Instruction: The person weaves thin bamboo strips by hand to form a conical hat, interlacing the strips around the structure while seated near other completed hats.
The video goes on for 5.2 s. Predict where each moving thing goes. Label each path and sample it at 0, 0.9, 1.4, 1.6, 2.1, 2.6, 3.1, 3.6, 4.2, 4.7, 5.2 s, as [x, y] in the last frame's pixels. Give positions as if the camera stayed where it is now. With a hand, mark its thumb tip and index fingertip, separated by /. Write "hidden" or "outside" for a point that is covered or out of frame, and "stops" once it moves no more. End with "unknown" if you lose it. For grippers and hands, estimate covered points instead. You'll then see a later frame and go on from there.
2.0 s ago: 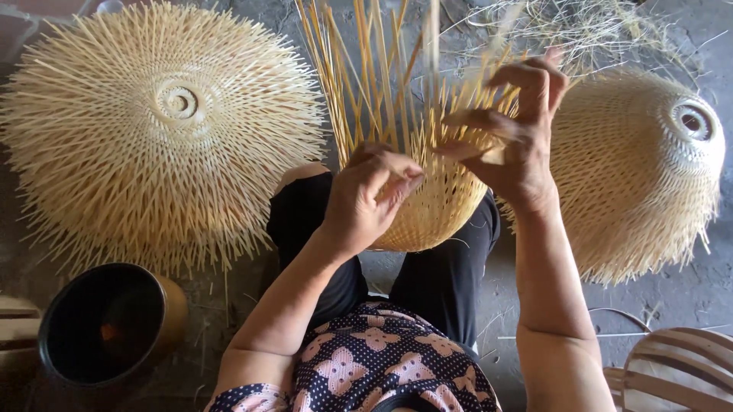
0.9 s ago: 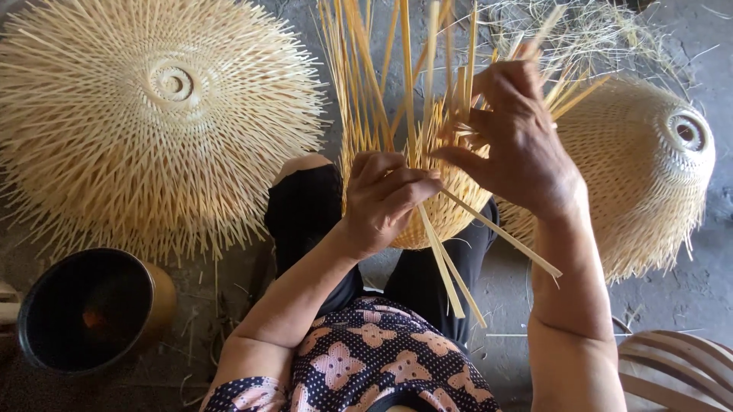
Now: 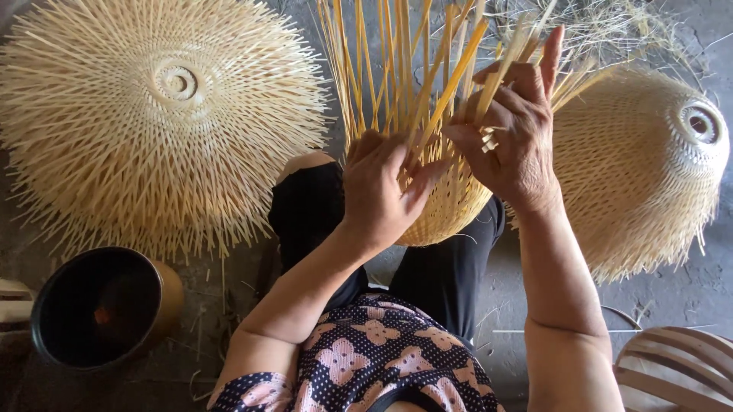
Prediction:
partly woven bamboo hat with long loose strips: [426, 172] [426, 173] [420, 173] [422, 172] [433, 174] [429, 177] [435, 186] [449, 172] [475, 179] [474, 180] [469, 176]
left hand: [442, 165]/[422, 150] [424, 176]/[420, 176] [422, 174]/[412, 168] [420, 171]/[414, 168] [434, 181]/[423, 178] [429, 183]/[435, 189] [441, 182]/[429, 171] [430, 177]/[420, 177] [484, 315]/[470, 220] [491, 321]/[458, 214] [491, 328]/[455, 214]
right hand: [441, 121]/[465, 121] [424, 148]/[459, 132] [439, 154]/[459, 131] [454, 107]/[466, 109] [469, 113]/[476, 97] [449, 159]/[459, 129] [453, 180]/[464, 153] [454, 123]/[474, 97] [475, 121]/[486, 110] [470, 132]/[483, 118] [474, 124]/[483, 118]

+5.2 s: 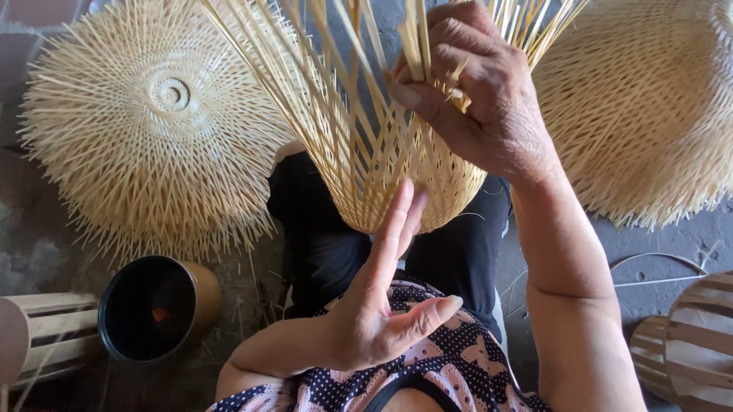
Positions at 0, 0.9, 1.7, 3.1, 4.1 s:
partly woven bamboo hat with long loose strips: [403, 151] [391, 149] [415, 170] [403, 153] [397, 154]
left hand: [452, 309]/[397, 194] [440, 279]/[382, 173] [374, 139]/[352, 115] [396, 153]/[375, 147] [398, 158]/[394, 162]
right hand: [400, 91]/[409, 82] [398, 90]/[408, 91] [467, 125]/[469, 106] [424, 95]/[444, 82] [390, 135]/[398, 91]

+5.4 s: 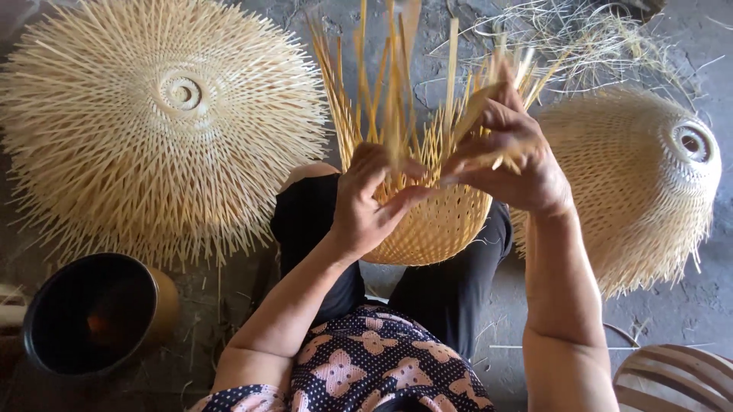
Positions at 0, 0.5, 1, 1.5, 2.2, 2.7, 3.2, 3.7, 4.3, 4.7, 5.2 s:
partly woven bamboo hat with long loose strips: [421, 192] [422, 188] [434, 179] [434, 187] [435, 186] [438, 188] [435, 187] [437, 186] [440, 190] stops
left hand: [427, 188]/[415, 182] [454, 193]/[458, 181] [461, 197]/[469, 186] [460, 195]/[462, 198] [459, 198]/[467, 183] [424, 176]/[404, 143] [423, 177]/[388, 130] [429, 176]/[426, 133] [448, 196]/[436, 176] [453, 202]/[443, 189] [447, 195]/[448, 181]
right hand: [437, 179]/[447, 169] [492, 117]/[511, 123] [482, 153]/[504, 112] [467, 172]/[479, 155] [467, 163]/[487, 139] [481, 161]/[493, 132] [486, 159]/[500, 134] [486, 158]/[506, 113] [481, 168]/[491, 130] [475, 186]/[481, 155] [480, 140]/[496, 123]

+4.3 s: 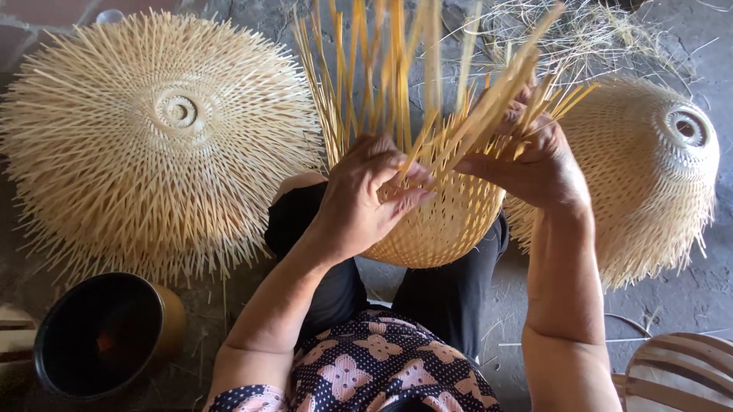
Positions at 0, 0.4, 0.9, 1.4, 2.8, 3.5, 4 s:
left hand: [431, 196]/[417, 176] [436, 201]/[426, 189] [431, 195]/[430, 180] [434, 195]/[432, 190] [425, 186]/[408, 171] [425, 199]/[419, 186] [394, 173]/[375, 145]
right hand: [462, 167]/[469, 129] [456, 184]/[459, 154] [459, 139]/[473, 122] [437, 168]/[457, 135] [429, 174]/[439, 153] [482, 140]/[479, 133] [518, 91]/[500, 72]

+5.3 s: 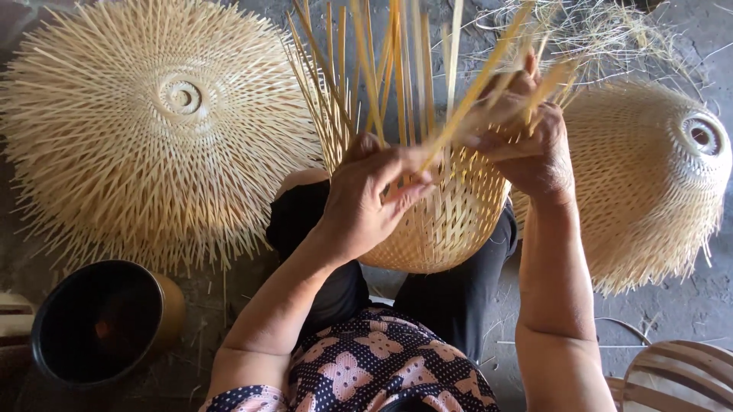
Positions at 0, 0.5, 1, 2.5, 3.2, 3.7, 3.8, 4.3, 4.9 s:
left hand: [430, 188]/[431, 165] [441, 198]/[445, 197] [438, 194]/[420, 175] [422, 190]/[416, 179] [442, 202]/[451, 189] [420, 188]/[413, 178] [416, 191]/[415, 183] [442, 199]/[445, 183] [447, 199]/[454, 192]
right hand: [461, 133]/[468, 118] [448, 161]/[466, 130] [459, 177]/[470, 153] [449, 151]/[475, 132] [438, 170]/[460, 136] [442, 163]/[454, 137] [443, 141]/[461, 135] [503, 134]/[505, 89] [458, 162]/[477, 127]

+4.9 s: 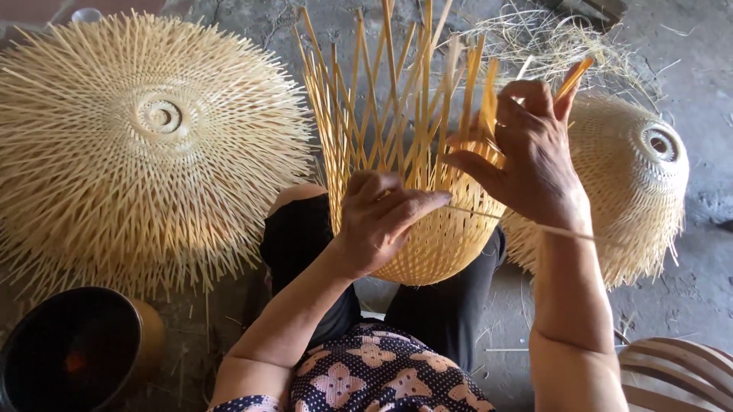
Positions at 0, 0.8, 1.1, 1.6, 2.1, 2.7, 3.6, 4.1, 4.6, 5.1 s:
left hand: [434, 203]/[440, 196] [390, 174]/[381, 126] [392, 169]/[377, 120] [390, 166]/[373, 130] [412, 181]/[407, 127] [414, 178]/[413, 150] [409, 202]/[408, 192] [425, 209]/[424, 209] [420, 198]/[407, 187] [415, 205]/[416, 199]
right hand: [442, 168]/[459, 135] [453, 150]/[461, 129] [451, 144]/[459, 131] [454, 145]/[458, 134] [441, 151]/[452, 135] [450, 148]/[456, 135] [443, 142]/[453, 130] [424, 168]/[436, 139] [432, 176]/[446, 155] [418, 172]/[442, 143]

